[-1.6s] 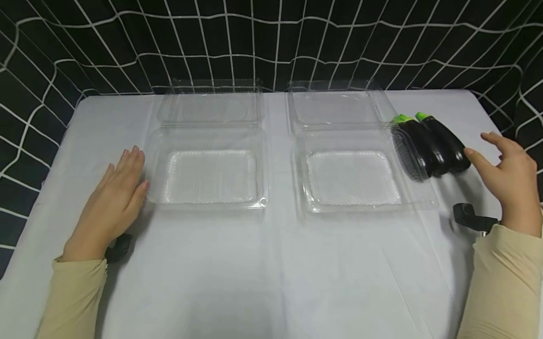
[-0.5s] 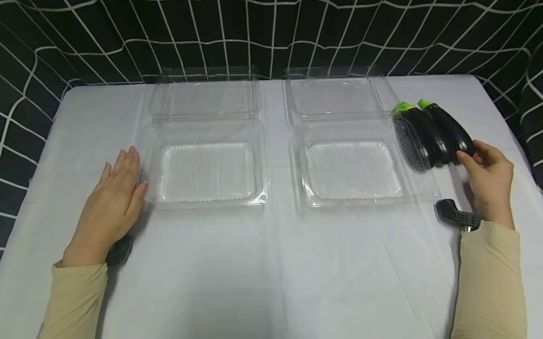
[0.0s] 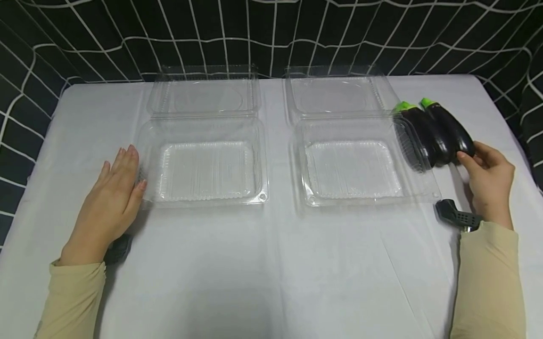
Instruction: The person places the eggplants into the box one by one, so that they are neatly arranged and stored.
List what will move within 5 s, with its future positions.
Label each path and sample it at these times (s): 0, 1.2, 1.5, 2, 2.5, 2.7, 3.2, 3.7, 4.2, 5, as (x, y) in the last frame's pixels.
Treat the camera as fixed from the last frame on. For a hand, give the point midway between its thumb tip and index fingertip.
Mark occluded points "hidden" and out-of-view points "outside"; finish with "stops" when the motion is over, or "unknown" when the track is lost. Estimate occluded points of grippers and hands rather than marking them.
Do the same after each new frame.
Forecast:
dark purple eggplant with green stem: (452, 127) (459, 127) (464, 124) (473, 116) (479, 106) (483, 99) (485, 87) (485, 80) (480, 73) (454, 71)
right hand: (458, 149) (464, 147) (469, 145) (478, 140) (487, 133) (491, 130) (494, 120) (492, 114) (491, 107) (474, 110)

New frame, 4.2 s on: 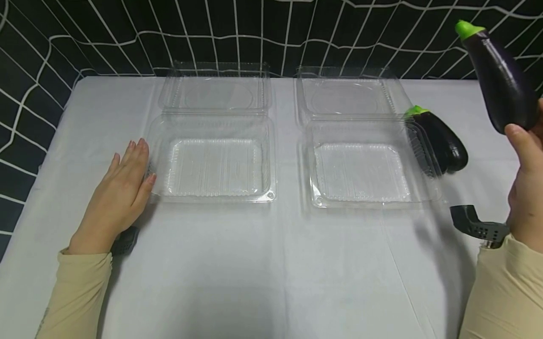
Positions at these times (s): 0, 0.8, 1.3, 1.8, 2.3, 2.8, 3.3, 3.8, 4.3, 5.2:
dark purple eggplant with green stem: (500, 78) (473, 75) (447, 79) (383, 92) (325, 108) (299, 119) (272, 129) (246, 148) (225, 171) (222, 179)
right hand: (510, 114) (493, 116) (472, 120) (416, 127) (366, 137) (342, 143) (318, 150) (294, 161) (265, 175) (257, 177)

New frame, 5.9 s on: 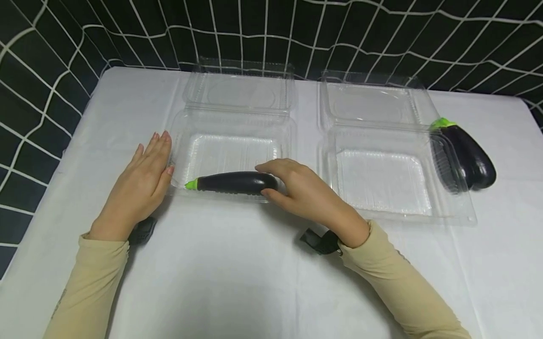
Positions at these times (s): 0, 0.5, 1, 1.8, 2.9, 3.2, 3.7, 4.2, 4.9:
right hand: (273, 179) (277, 177) (304, 171) (361, 159) (421, 148) (444, 144) (481, 148) (507, 156) (496, 168)

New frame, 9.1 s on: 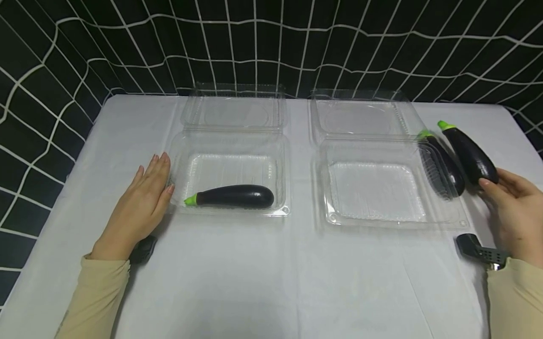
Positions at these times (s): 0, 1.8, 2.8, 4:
dark purple eggplant with green stem: (471, 153) (489, 131) (485, 125) (468, 124)
right hand: (478, 173) (498, 162) (495, 156) (483, 151)

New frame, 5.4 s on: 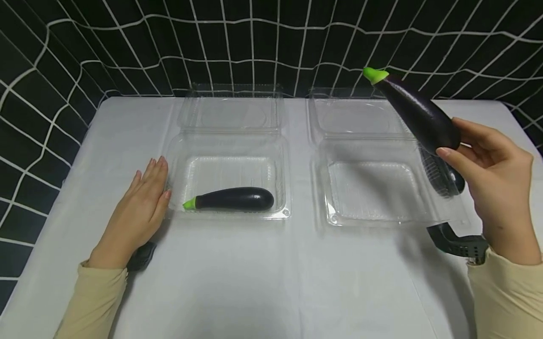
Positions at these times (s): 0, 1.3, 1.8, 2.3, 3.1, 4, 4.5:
dark purple eggplant with green stem: (418, 110) (368, 107) (350, 112) (324, 119) (291, 132) (268, 145) (261, 149)
right hand: (442, 140) (400, 136) (383, 139) (359, 144) (329, 149) (307, 159) (301, 161)

